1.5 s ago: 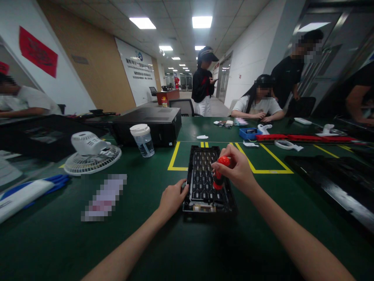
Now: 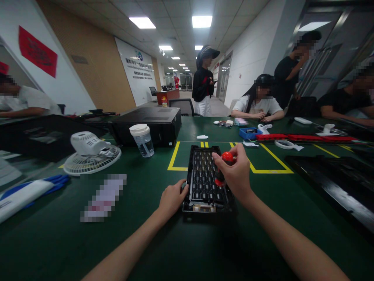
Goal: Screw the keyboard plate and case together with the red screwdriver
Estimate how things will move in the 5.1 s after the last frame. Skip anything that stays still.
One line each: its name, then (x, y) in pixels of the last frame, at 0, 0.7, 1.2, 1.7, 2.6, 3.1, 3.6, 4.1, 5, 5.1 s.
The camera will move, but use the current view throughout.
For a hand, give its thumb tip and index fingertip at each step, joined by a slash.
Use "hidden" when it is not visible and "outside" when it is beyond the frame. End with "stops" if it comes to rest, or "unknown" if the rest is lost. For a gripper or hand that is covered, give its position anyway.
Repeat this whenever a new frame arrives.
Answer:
right hand: (215, 154)/(229, 159) (215, 157)/(221, 156) (212, 168)/(210, 164) (226, 152)/(219, 164) (228, 155)/(220, 163) (228, 157)/(220, 162) (227, 158)/(222, 161) (226, 160)/(223, 161) (225, 161)/(227, 162) (225, 161)/(228, 162)

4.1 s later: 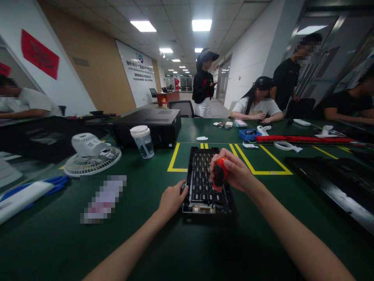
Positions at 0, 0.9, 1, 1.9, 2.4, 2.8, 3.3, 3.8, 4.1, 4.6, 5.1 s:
right hand: (224, 162)/(221, 162) (223, 162)/(225, 163) (223, 162)/(226, 163) (220, 163)/(219, 168) (220, 169)/(217, 172) (218, 168)/(216, 171) (220, 166)/(220, 169) (220, 163)/(223, 169) (220, 163)/(226, 170) (217, 162)/(225, 170) (217, 166)/(212, 163)

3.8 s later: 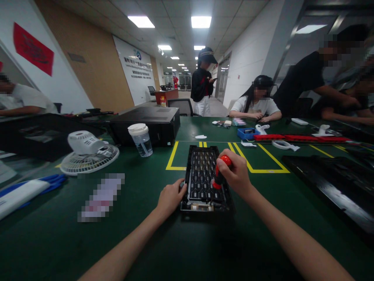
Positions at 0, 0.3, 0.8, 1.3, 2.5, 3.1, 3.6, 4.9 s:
right hand: (218, 160)/(220, 166) (218, 160)/(223, 168) (215, 159)/(222, 167) (215, 163)/(210, 160) (224, 153)/(219, 165) (219, 155)/(214, 168) (218, 156)/(215, 167) (223, 154)/(218, 166)

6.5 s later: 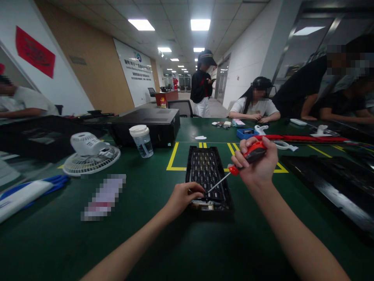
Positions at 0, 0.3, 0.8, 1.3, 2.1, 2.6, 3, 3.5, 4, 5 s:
red and black screwdriver: (244, 162) (246, 162) (247, 164) (248, 166) (244, 170) (243, 169) (237, 170) (209, 168) (198, 170) (196, 171)
left hand: (203, 195)/(205, 192) (205, 200)/(204, 195) (205, 201)/(205, 196) (205, 201)/(205, 194) (206, 201)/(204, 198) (202, 198)/(203, 190) (183, 179)/(183, 176) (184, 184)/(183, 184) stops
right hand: (266, 137)/(254, 148) (269, 137)/(257, 149) (276, 137)/(260, 151) (278, 137)/(261, 152) (280, 145)/(260, 159) (276, 144)/(261, 158) (267, 144)/(250, 157) (216, 144)/(211, 156) (200, 149)/(196, 160) (198, 151)/(194, 162)

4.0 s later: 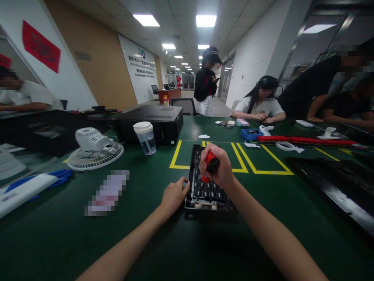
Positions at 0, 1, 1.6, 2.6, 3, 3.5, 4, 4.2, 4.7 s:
red and black screwdriver: (209, 170) (208, 171) (206, 173) (204, 177) (202, 177) stops
right hand: (211, 148)/(207, 159) (209, 150)/(205, 161) (206, 151)/(203, 162) (207, 161)/(198, 171) (202, 160)/(194, 169) (200, 160)/(195, 168) (197, 161)/(195, 165) (196, 161)/(195, 165) (194, 161)/(197, 163)

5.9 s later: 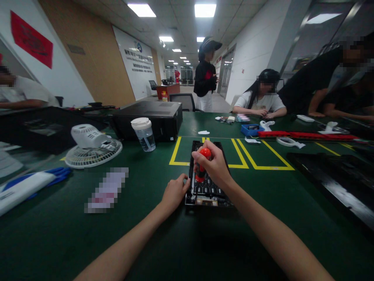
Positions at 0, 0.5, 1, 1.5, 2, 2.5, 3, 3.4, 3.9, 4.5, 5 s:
right hand: (194, 154)/(201, 157) (196, 151)/(198, 155) (205, 147)/(198, 157) (201, 150)/(200, 158) (200, 152)/(202, 157) (199, 153)/(205, 158) (197, 156)/(207, 161) (194, 157)/(207, 161) (192, 159)/(205, 160) (199, 150)/(201, 162) (200, 149)/(199, 159)

